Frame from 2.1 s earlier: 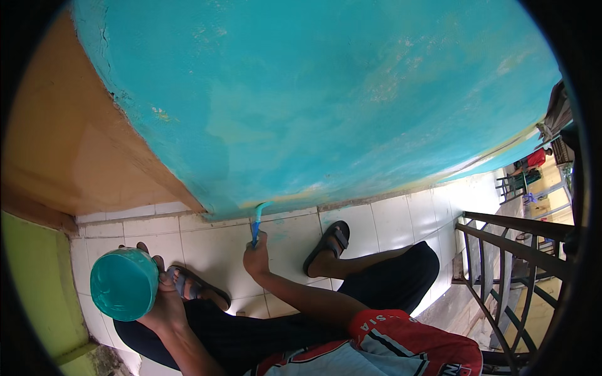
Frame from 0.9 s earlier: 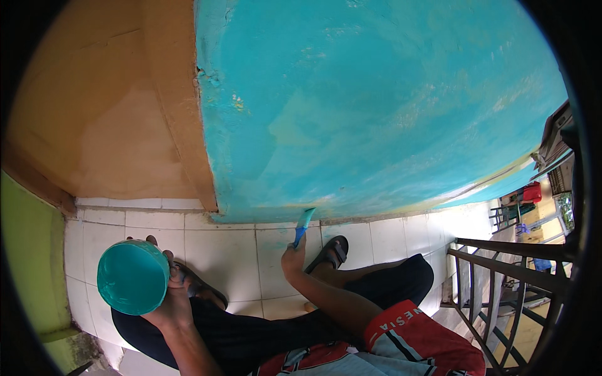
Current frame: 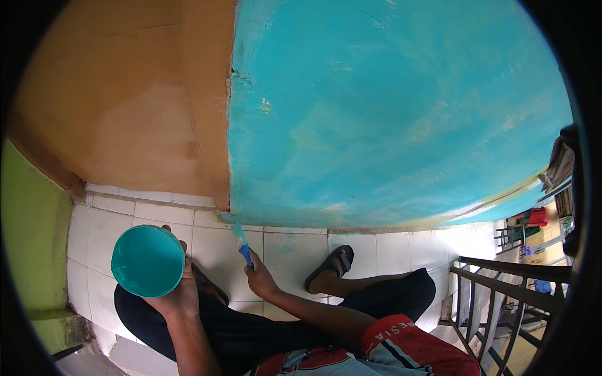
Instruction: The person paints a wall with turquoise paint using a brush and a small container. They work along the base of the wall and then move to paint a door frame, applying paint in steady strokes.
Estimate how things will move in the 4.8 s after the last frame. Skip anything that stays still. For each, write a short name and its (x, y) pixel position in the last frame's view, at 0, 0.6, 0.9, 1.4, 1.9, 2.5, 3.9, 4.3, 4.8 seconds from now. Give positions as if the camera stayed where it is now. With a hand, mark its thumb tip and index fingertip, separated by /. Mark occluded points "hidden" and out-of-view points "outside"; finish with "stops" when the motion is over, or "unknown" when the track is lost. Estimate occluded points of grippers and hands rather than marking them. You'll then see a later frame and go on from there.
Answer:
blue-handled paintbrush: (244, 248) (245, 237) (249, 225) (289, 244) (350, 241) (338, 235) (275, 236) (345, 221) (408, 226)
small turquoise paint container: (148, 261) (147, 268) (150, 269) (138, 262) (151, 237) (161, 231) (168, 225) (156, 233) (159, 243)
left hand: (138, 258)/(147, 231) (131, 263)/(138, 239) (131, 265)/(136, 240) (135, 262)/(149, 231) (145, 237)/(164, 210) (153, 231)/(173, 206) (156, 224)/(176, 203) (142, 235)/(159, 211) (131, 242)/(154, 219)
right hand: (247, 267)/(250, 246) (246, 258)/(250, 237) (251, 248)/(256, 224) (296, 270)/(298, 247) (338, 248)/(340, 242) (328, 246)/(340, 235) (288, 252)/(292, 229) (330, 240)/(345, 225) (391, 241)/(410, 223)

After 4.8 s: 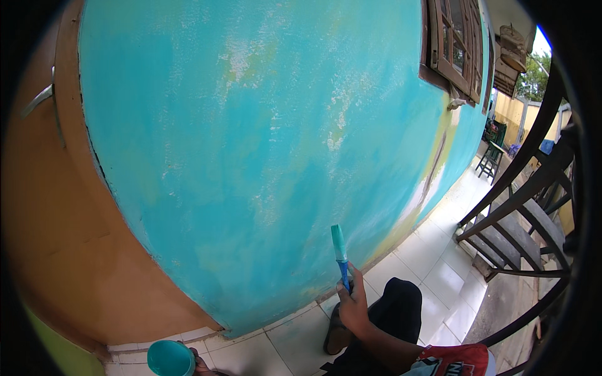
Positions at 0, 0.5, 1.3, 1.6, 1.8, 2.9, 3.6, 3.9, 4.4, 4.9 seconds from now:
blue-handled paintbrush: (342, 265) (342, 190) (331, 244) (276, 240) (322, 170) (217, 274) (242, 325) (260, 343) (309, 314) (382, 270)
small turquoise paint container: (171, 359) (171, 357) (170, 361) (173, 367) (175, 370) (181, 373) outside outside (209, 356) (269, 331)
left hand: (153, 363)/(162, 345) (152, 362)/(163, 346) (155, 369)/(164, 352) (156, 369)/(166, 352) (157, 372)/(166, 355) (162, 375)/(164, 356) outside/(165, 362) (158, 375)/(159, 359) (198, 354)/(211, 335) (250, 323)/(266, 313)
right hand: (337, 285)/(343, 263) (358, 212)/(347, 184) (358, 263)/(338, 240) (315, 260)/(291, 230) (348, 215)/(329, 180) (243, 292)/(228, 260) (259, 342)/(248, 322) (274, 353)/(267, 336) (331, 327)/(325, 308) (398, 315)/(388, 282)

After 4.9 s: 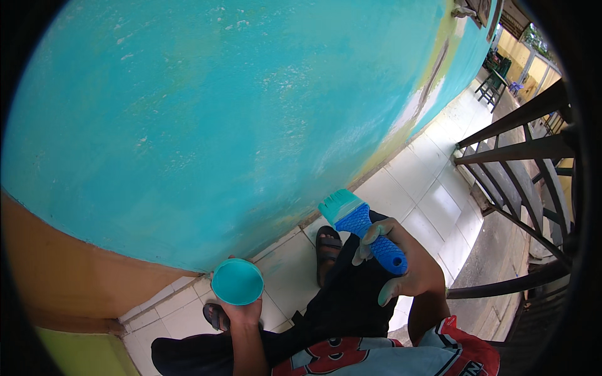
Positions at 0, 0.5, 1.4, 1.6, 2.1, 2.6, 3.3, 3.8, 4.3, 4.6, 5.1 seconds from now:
blue-handled paintbrush: (357, 223) (301, 258) (296, 261) (290, 266) (278, 272) (278, 269) (297, 267) (305, 264) (327, 252) (346, 225) (341, 212)
small turquoise paint container: (237, 282) (251, 270) (260, 274) (262, 274) (266, 275) (263, 273) (261, 274) (262, 274) (254, 272) (247, 275) (243, 285)
left hand: (215, 276)/(232, 259) (222, 265)/(242, 251) (231, 268)/(253, 255) (232, 268)/(255, 255) (235, 268)/(258, 255) (233, 269)/(255, 255) (231, 272)/(250, 256) (230, 273)/(250, 259) (224, 275)/(243, 262) (221, 277)/(237, 265) (221, 286)/(236, 273)
right hand: (375, 296)/(367, 239) (318, 272)/(320, 259) (311, 265)/(313, 260) (303, 274)/(305, 265) (285, 281)/(288, 268) (289, 278)/(289, 267) (310, 267)/(313, 262) (320, 266)/(323, 258) (354, 278)/(346, 277) (366, 254)/(361, 253) (354, 236)/(345, 216)

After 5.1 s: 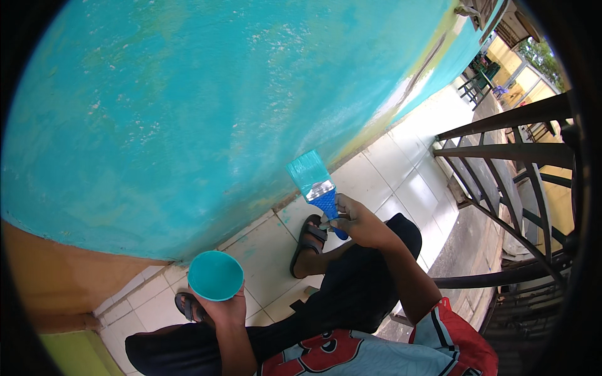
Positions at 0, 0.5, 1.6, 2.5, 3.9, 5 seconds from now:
blue-handled paintbrush: (322, 197) (281, 224) (290, 218) (304, 202) (286, 208) (266, 225)
small turquoise paint container: (215, 275) (212, 284) (210, 284) (209, 280) (213, 286) (206, 285)
right hand: (336, 223)/(326, 201) (292, 234)/(288, 223) (288, 227)/(286, 223) (299, 210)/(297, 208) (283, 226)/(286, 215) (274, 237)/(271, 226)

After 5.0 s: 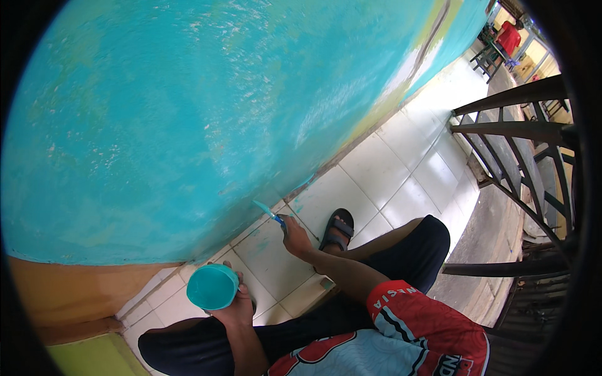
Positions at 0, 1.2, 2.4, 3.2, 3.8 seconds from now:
blue-handled paintbrush: (277, 218) (314, 184) (361, 164) (336, 175) (334, 174)
small turquoise paint container: (213, 287) (210, 285) (193, 293) (206, 277) (209, 276)
left hand: (199, 285)/(209, 264) (199, 284)/(208, 264) (188, 286)/(197, 270) (220, 283)/(219, 265) (222, 279)/(222, 262)
right hand: (286, 229)/(282, 218) (315, 201)/(318, 187) (362, 172)/(361, 171) (338, 182)/(334, 180) (336, 179)/(332, 181)

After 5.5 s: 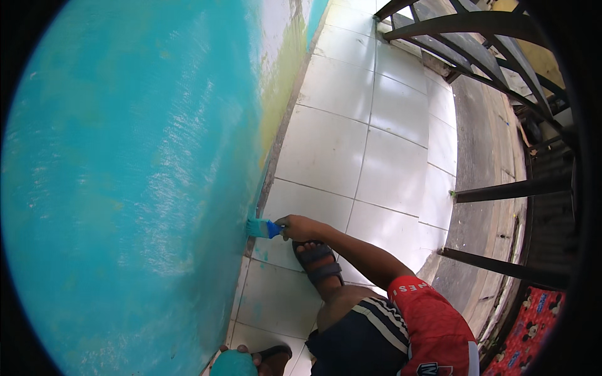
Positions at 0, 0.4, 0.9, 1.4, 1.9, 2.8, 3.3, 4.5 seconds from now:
blue-handled paintbrush: (271, 229) (279, 186) (291, 157) (271, 192) (259, 262) (273, 127) (236, 191) (225, 217)
small turquoise paint container: (233, 365) (233, 364) (235, 364) (234, 366) (233, 365) (239, 368) (241, 374) outside
left hand: (246, 364)/(239, 346) (248, 365)/(241, 346) (249, 364)/(242, 346) (225, 369)/(229, 348) (248, 364)/(246, 344) (260, 359)/(262, 350) (261, 363)/(263, 351) outside
right hand: (284, 228)/(276, 224) (288, 201)/(284, 186) (295, 175)/(292, 161) (288, 203)/(277, 191) (281, 264)/(262, 253) (287, 166)/(271, 137) (270, 207)/(247, 185) (257, 229)/(231, 210)

